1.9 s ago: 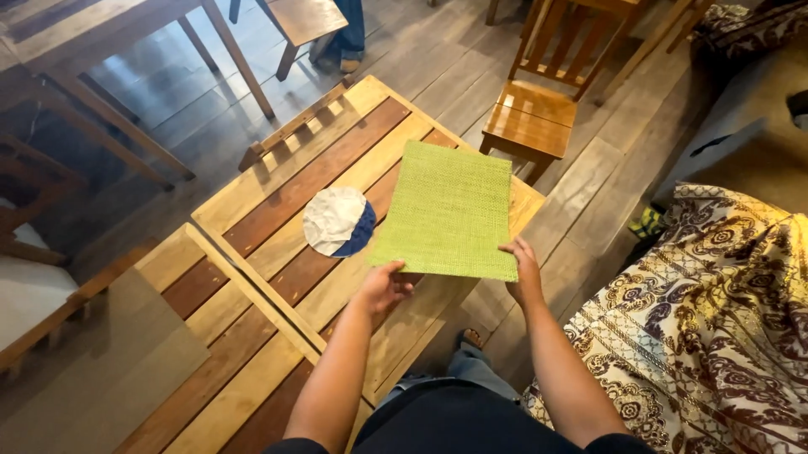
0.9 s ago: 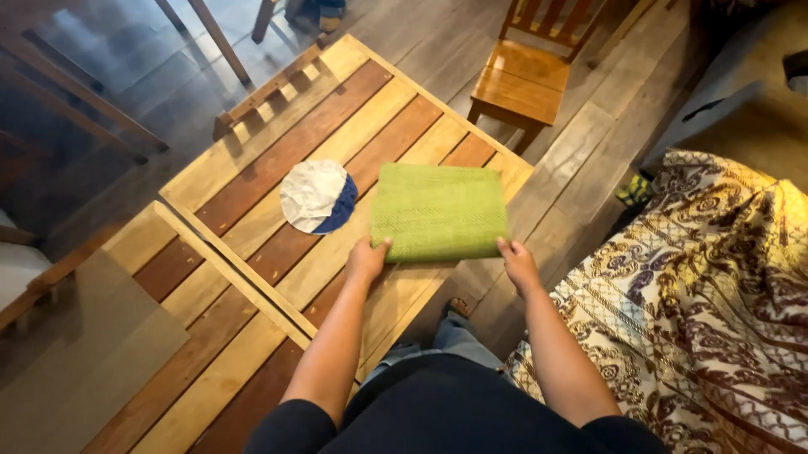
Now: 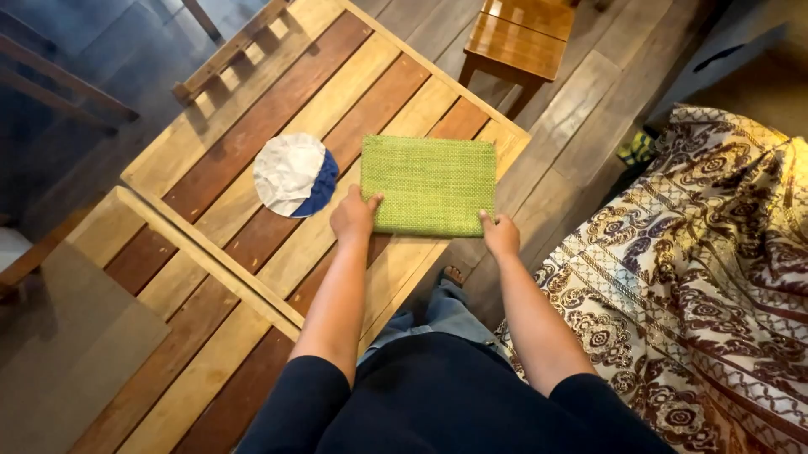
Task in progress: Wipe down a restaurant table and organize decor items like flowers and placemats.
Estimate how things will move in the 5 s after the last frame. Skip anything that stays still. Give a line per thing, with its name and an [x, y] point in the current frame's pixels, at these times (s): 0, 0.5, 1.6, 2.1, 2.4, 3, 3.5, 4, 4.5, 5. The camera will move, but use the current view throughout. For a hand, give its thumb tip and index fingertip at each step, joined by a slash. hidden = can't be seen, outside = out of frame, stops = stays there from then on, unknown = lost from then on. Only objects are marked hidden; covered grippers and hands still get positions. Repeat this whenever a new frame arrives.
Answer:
green woven placemat: [428, 187] [427, 187] [426, 183] [422, 171] [414, 145] [413, 143] [414, 147] [419, 147] [424, 148] [426, 162]
left hand: [381, 195]/[359, 195] [379, 193]/[362, 183] [413, 207]/[412, 187] [412, 194]/[409, 176] [404, 169]/[400, 152] [414, 163]/[404, 150] [418, 161]/[407, 149] [381, 161]/[364, 157] [386, 165]/[358, 153] [394, 180]/[361, 161]
right hand: [481, 212]/[493, 226] [478, 208]/[492, 231] [407, 199]/[415, 178] [405, 187]/[412, 171] [401, 159]/[405, 143] [432, 155]/[436, 143] [458, 154]/[468, 138] [463, 152]/[474, 136] [469, 154]/[479, 138] [475, 175]/[486, 153]

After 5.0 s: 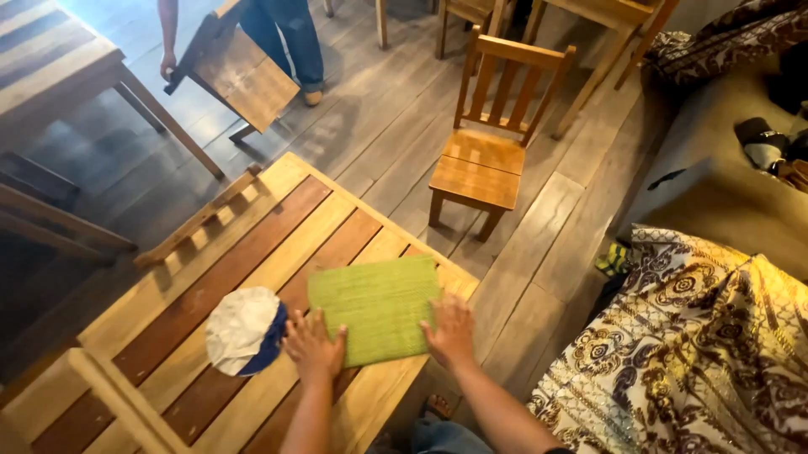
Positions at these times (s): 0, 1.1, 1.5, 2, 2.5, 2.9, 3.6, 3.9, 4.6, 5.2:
green woven placemat: [375, 309] [418, 360] [480, 324] [614, 292] [656, 307] [663, 236] [605, 153] [614, 124] [651, 90] outside
left hand: [344, 327]/[314, 308] [348, 368]/[337, 351] [403, 352]/[406, 347] [513, 286]/[516, 274] [572, 298]/[575, 283] [580, 231]/[586, 217] [542, 147]/[545, 145] [551, 122]/[549, 121] [598, 81]/[585, 83] outside
right hand: [422, 322]/[434, 298] [470, 401]/[471, 386] [536, 382]/[528, 369] [660, 359]/[650, 341] [707, 373]/[689, 365] [723, 297]/[710, 287] [659, 176]/[658, 173] [662, 143]/[665, 142] [688, 118]/[681, 119] outside

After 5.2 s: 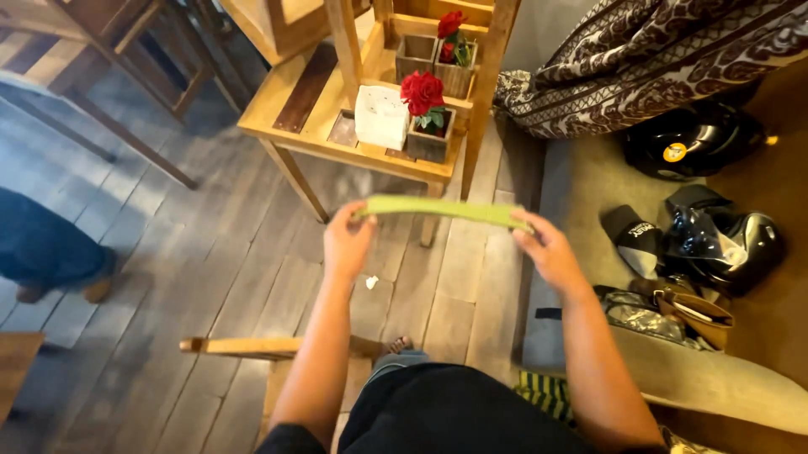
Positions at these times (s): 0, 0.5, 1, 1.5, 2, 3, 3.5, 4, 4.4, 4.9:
green woven placemat: [442, 209] [424, 57] [432, 26] [421, 72] [425, 76] [425, 76] [425, 76] [425, 76] hidden hidden
left hand: [373, 220]/[364, 204] [361, 76]/[341, 48] [383, 29]/[369, 9] [388, 65]/[375, 69] [429, 125]/[416, 99] [431, 211]/[413, 189] [463, 284]/[446, 268] [436, 396]/[411, 386] outside outside
right hand: [516, 235]/[513, 216] [507, 100]/[495, 79] [500, 79]/[492, 61] [462, 97]/[464, 90] [457, 117]/[470, 97] [466, 203]/[464, 180] [486, 266]/[479, 245] [444, 368]/[426, 350] outside outside

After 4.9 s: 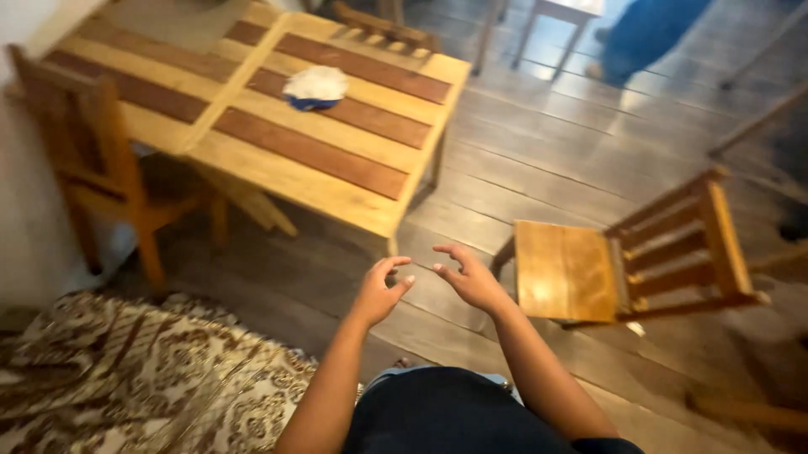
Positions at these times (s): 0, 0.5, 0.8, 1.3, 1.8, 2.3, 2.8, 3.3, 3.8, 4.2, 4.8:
beige woven placemat: [177, 18] [177, 18] [177, 18] [177, 18] [177, 18] [177, 18] [177, 18] [177, 18] [220, 25] [263, 66] [338, 108]
round white and blue cleaning cloth: [316, 88] [316, 88] [316, 88] [316, 88] [316, 88] [316, 88] [316, 88] [316, 88] [316, 88] [330, 84] [342, 151]
left hand: [412, 281]/[408, 261] [318, 273]/[312, 259] [293, 228]/[286, 216] [261, 151]/[257, 142] [188, 82]/[200, 74] unknown
right hand: [436, 268]/[435, 248] [344, 255]/[343, 240] [328, 212]/[327, 202] [274, 141]/[277, 134] [262, 124]/[271, 114] [282, 107]/[297, 100] [276, 81]/[288, 74] [219, 53]/[235, 45] [234, 79]/[239, 60] [323, 110]/[340, 98] [345, 180]/[353, 183]

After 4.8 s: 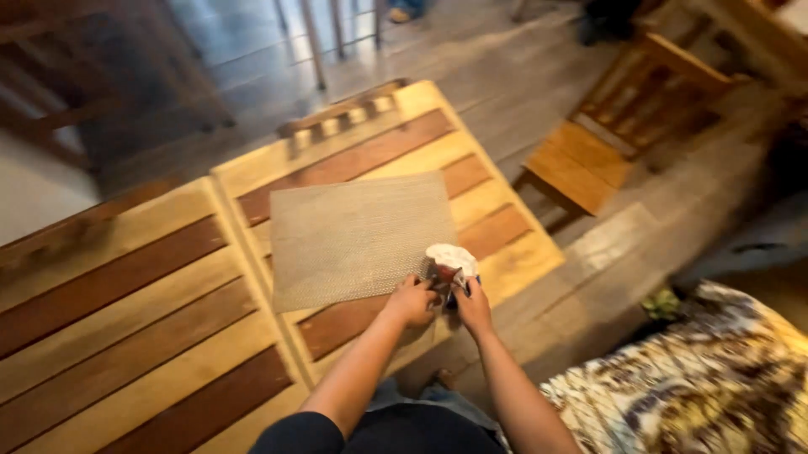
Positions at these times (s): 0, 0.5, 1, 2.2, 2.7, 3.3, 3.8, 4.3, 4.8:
beige woven placemat: [362, 240] [460, 230] [426, 232] [462, 214] [467, 217] [466, 235] [439, 267] [416, 296] [408, 295]
round white and blue cleaning cloth: [451, 269] [545, 272] [470, 264] [466, 242] [409, 183] [423, 216] [500, 292] [352, 356] [482, 304]
left hand: [433, 315]/[438, 303] [502, 312]/[510, 303] [396, 283]/[386, 259] [441, 283]/[409, 227] [441, 292]/[409, 234] [424, 299]/[405, 248] [398, 328]/[385, 280] [350, 329]/[333, 298] [344, 336]/[334, 302]
right hand: [455, 285]/[457, 280] [533, 280]/[531, 280] [446, 279]/[453, 260] [479, 233]/[484, 226] [415, 187]/[405, 175] [418, 235]/[422, 227] [498, 289]/[512, 278] [339, 355]/[349, 323] [466, 295]/[485, 276]

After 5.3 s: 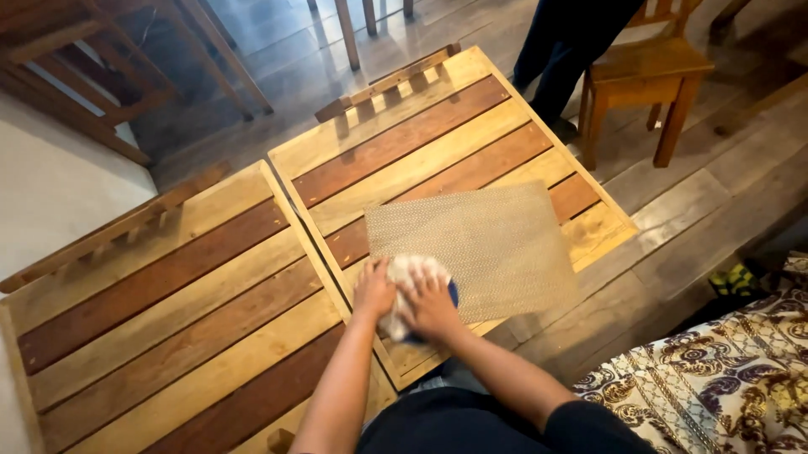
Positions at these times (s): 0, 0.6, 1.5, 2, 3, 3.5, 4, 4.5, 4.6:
beige woven placemat: [470, 256] [461, 243] [470, 233] stops
round white and blue cleaning cloth: [415, 298] [545, 222] [492, 271] [435, 192] [395, 213] [515, 229] [416, 290] [557, 220] [524, 214]
left hand: [395, 283]/[386, 254] [398, 283]/[382, 246] [396, 269]/[367, 241] [395, 266]/[366, 237] [390, 264]/[366, 238] stops
right hand: [400, 307]/[403, 276] [525, 218]/[546, 198] [477, 284]/[478, 257] [421, 199]/[430, 174] [387, 222]/[387, 197] [498, 242]/[512, 213] [408, 306]/[405, 270] [528, 218]/[554, 197] [496, 216]/[523, 194]

